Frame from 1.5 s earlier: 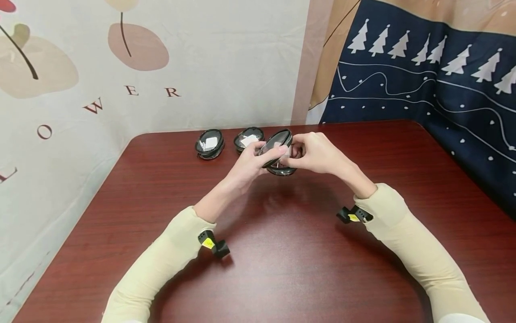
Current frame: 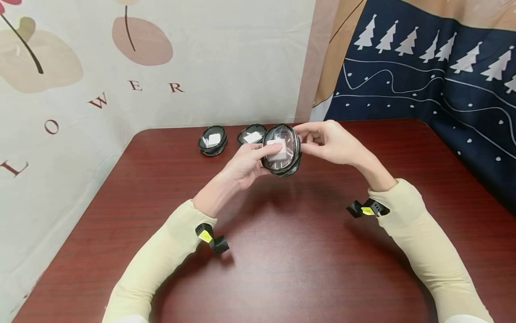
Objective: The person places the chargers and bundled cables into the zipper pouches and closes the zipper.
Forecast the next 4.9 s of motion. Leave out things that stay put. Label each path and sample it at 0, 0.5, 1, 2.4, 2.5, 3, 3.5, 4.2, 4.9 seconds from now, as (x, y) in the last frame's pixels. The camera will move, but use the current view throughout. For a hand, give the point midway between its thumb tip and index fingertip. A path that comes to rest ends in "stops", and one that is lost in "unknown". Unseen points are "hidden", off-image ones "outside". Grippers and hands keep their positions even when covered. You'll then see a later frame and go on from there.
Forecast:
clear zipper pouch with black trim: (281, 150) (286, 163) (290, 175) (273, 152) (274, 151) (266, 147) (265, 141) (268, 133) (265, 134)
white charger: (277, 150) (285, 159) (288, 169) (273, 147) (273, 146) (264, 142) (263, 139) stops
left hand: (274, 146) (281, 160) (285, 173) (267, 148) (267, 146) (259, 141) (259, 135) stops
right hand: (287, 141) (288, 135) (287, 153) (296, 145) (296, 145) (290, 155) (275, 168) (290, 139) (294, 138)

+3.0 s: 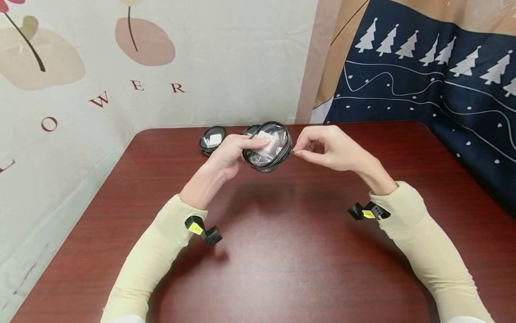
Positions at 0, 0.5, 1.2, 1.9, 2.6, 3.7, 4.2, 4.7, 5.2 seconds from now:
clear zipper pouch with black trim: (268, 147) (267, 142) (270, 133) (267, 134) (261, 128) (274, 142) (285, 135) (297, 119) (293, 126)
white charger: (266, 142) (265, 139) (268, 135) (266, 137) (261, 131) (273, 143) (285, 138) (295, 119) (290, 126)
left hand: (261, 141) (261, 136) (260, 133) (260, 134) (254, 127) (266, 137) (268, 125) (279, 123) (274, 127)
right hand: (292, 155) (277, 168) (292, 139) (296, 138) (280, 150) (290, 137) (295, 132) (306, 120) (295, 132)

